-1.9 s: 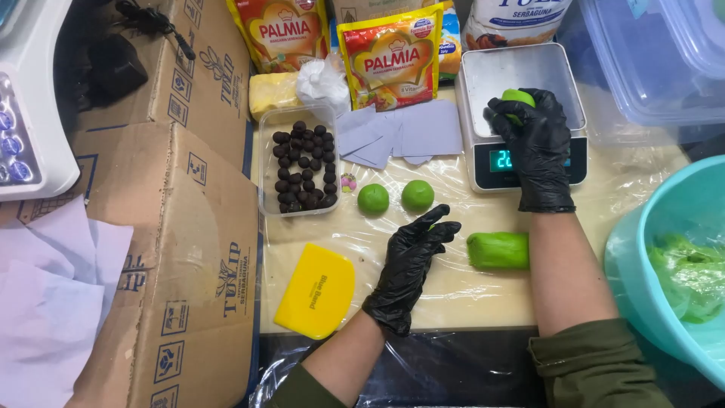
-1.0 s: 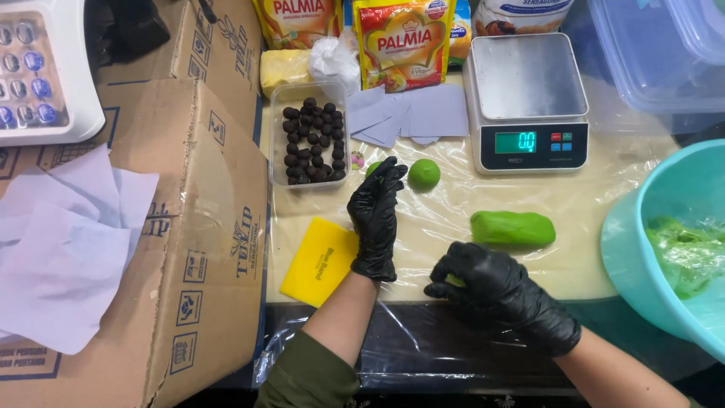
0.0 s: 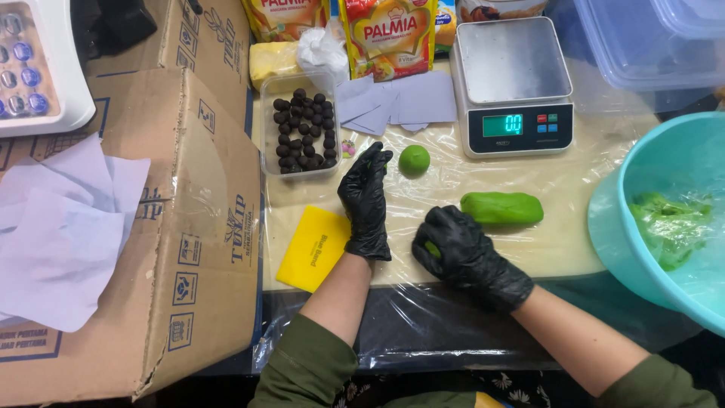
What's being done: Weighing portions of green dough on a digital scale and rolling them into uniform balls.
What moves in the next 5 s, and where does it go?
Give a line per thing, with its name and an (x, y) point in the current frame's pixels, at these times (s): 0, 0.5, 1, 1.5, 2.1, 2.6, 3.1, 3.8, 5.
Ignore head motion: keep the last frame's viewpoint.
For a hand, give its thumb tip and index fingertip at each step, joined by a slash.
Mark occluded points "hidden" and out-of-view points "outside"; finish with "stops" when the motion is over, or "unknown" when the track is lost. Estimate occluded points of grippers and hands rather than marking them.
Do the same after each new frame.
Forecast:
green dough ball: (433, 249) (429, 262) (427, 267) (414, 277) hidden hidden (440, 271) hidden (420, 253)
right hand: (413, 251)/(421, 240) (407, 265)/(414, 256) (403, 270)/(408, 262) (393, 285)/(399, 274) (412, 306)/(410, 294) (418, 294)/(418, 284) (426, 274)/(427, 263) (394, 285)/(396, 274) (397, 258)/(398, 248)

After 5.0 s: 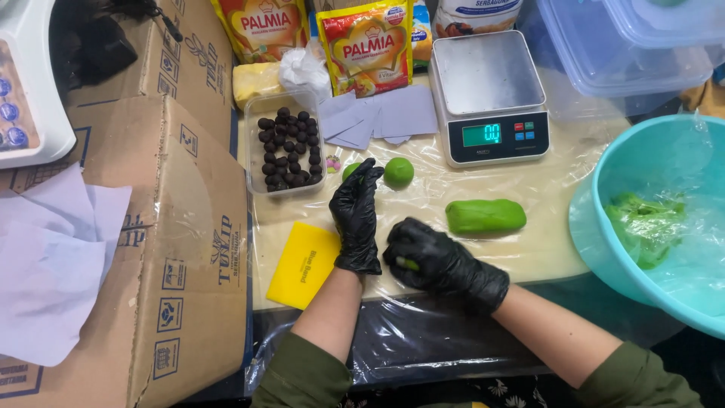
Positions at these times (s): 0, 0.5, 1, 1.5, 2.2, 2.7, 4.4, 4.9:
green dough ball: (408, 263) (408, 275) hidden hidden (415, 268) (488, 121) (476, 79) (473, 83)
right hand: (385, 269)/(386, 259) (386, 277)/(387, 267) (382, 280)/(386, 279) (376, 287)/(379, 275) (406, 297)/(403, 279) (466, 142)/(477, 103) (654, 85)/(644, 69) (454, 81)/(464, 61)

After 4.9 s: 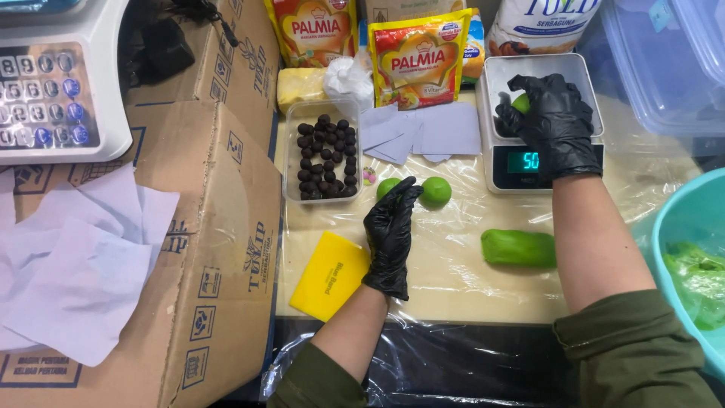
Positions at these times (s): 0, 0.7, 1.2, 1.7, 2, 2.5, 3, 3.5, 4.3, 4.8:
green dough ball: (522, 105) (465, 178) stops
yellow plastic dough scraper: (330, 275) (330, 275) (330, 275) (346, 294) (391, 326) (556, 242) (524, 221) (510, 214) (535, 214) (480, 295)
green dough chunk: hidden hidden hidden hidden hidden hidden (502, 250) (497, 247) (504, 251) (467, 214)
left hand: (412, 197)/(413, 182) (415, 196)/(410, 184) (411, 197)/(405, 179) (341, 287)/(334, 267) (377, 302)/(379, 290) (466, 251)/(480, 241) (511, 271)/(504, 219) (508, 267)/(502, 224) (512, 274)/(506, 231) (482, 230)/(450, 195)
right hand: (503, 102)/(515, 82) (456, 193)/(442, 168) (429, 260)/(426, 238) (398, 322)/(397, 280) (383, 345)/(377, 299) (572, 238)/(595, 195) (531, 242)/(544, 202) (518, 233)/(518, 232) (532, 210)/(560, 175) (481, 283)/(483, 244)

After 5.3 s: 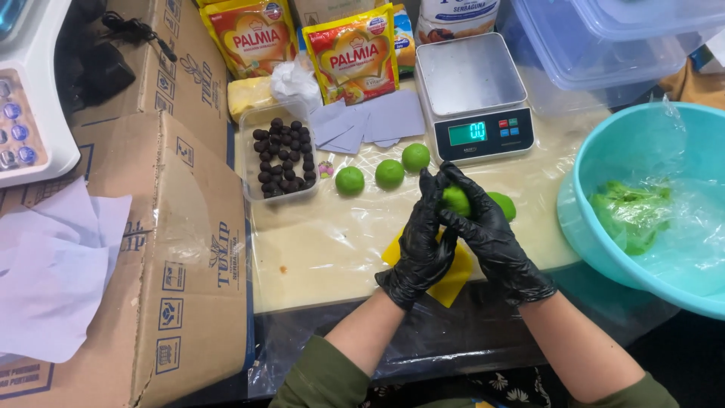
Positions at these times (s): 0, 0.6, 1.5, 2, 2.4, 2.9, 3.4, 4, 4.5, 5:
yellow plastic dough scraper: (442, 270) (442, 270) (442, 270) (442, 270) (442, 270) (428, 257) (428, 268) (441, 281) (497, 204) (478, 203)
green dough chunk: (454, 201) (506, 87) (464, 84) stops
left hand: (463, 216)/(444, 182) (459, 210)/(438, 179) (459, 209)/(450, 183) (457, 205)/(448, 182) (456, 204)/(446, 181) (412, 179)/(403, 165) (420, 192)/(411, 173) (425, 196)/(419, 178) (439, 201)/(431, 183) (439, 201)/(430, 186)
right hand: (440, 210)/(451, 168) (506, 75)/(511, 49) (457, 64)/(464, 29) (380, 49)/(367, 42) unknown

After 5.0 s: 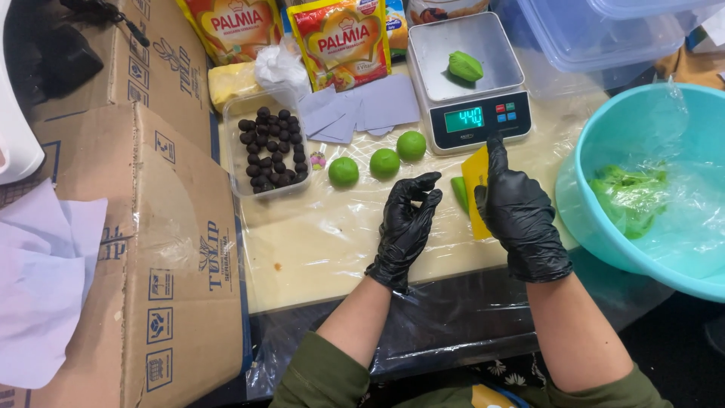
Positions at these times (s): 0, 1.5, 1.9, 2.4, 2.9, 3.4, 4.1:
yellow plastic dough scraper: (478, 190) (440, 256) stops
small green dough slice: (460, 193) (416, 184) (453, 196) (455, 66) (459, 74) (459, 74) (456, 81)
left hand: (439, 189)/(429, 174) (434, 187)/(399, 159) (461, 207)/(421, 159) (454, 198)/(421, 159) (452, 200)/(416, 153) (451, 199)/(414, 153) (452, 197)/(420, 159)
right hand: (475, 189)/(493, 150) (440, 207)/(444, 169) (448, 185)/(447, 166) (454, 71)/(453, 52) (543, 24)/(555, 12) (548, 28)/(558, 16) (461, 89)/(477, 85)

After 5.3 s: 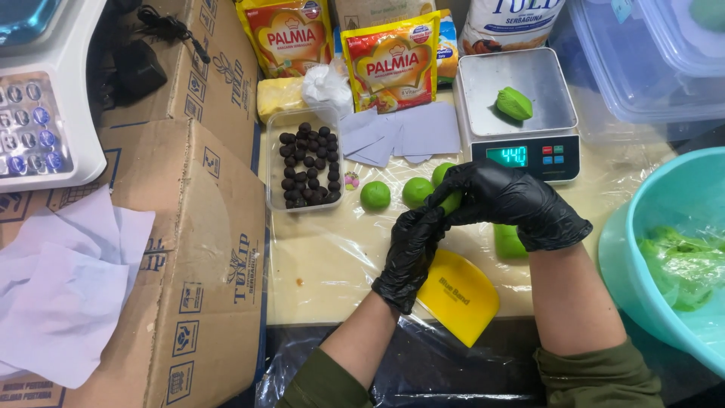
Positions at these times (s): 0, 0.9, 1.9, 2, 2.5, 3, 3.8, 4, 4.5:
small green dough slice: (449, 203) (504, 114) (499, 121) (499, 121) (497, 121) (450, 195) (442, 206) (443, 208) (461, 189)
tiny green dough scrap: hidden (462, 234) (465, 234) (464, 234) (461, 227) hidden hidden hidden (432, 213)
left hand: (441, 208)/(442, 211) (483, 234)/(479, 231) (475, 240)/(478, 231) (475, 241)/(479, 231) (480, 228)/(477, 224) (438, 203)/(443, 198) (438, 201)/(435, 205) (436, 202)/(433, 202) (444, 209)/(441, 210)
right hand: (442, 226)/(435, 211) (500, 117)/(501, 96) (585, 81)/(581, 72) (583, 81)/(578, 72) (491, 125)/(511, 121) (450, 202)/(449, 185) (435, 225)/(426, 205) (433, 228)/(424, 209) (451, 204)/(443, 191)

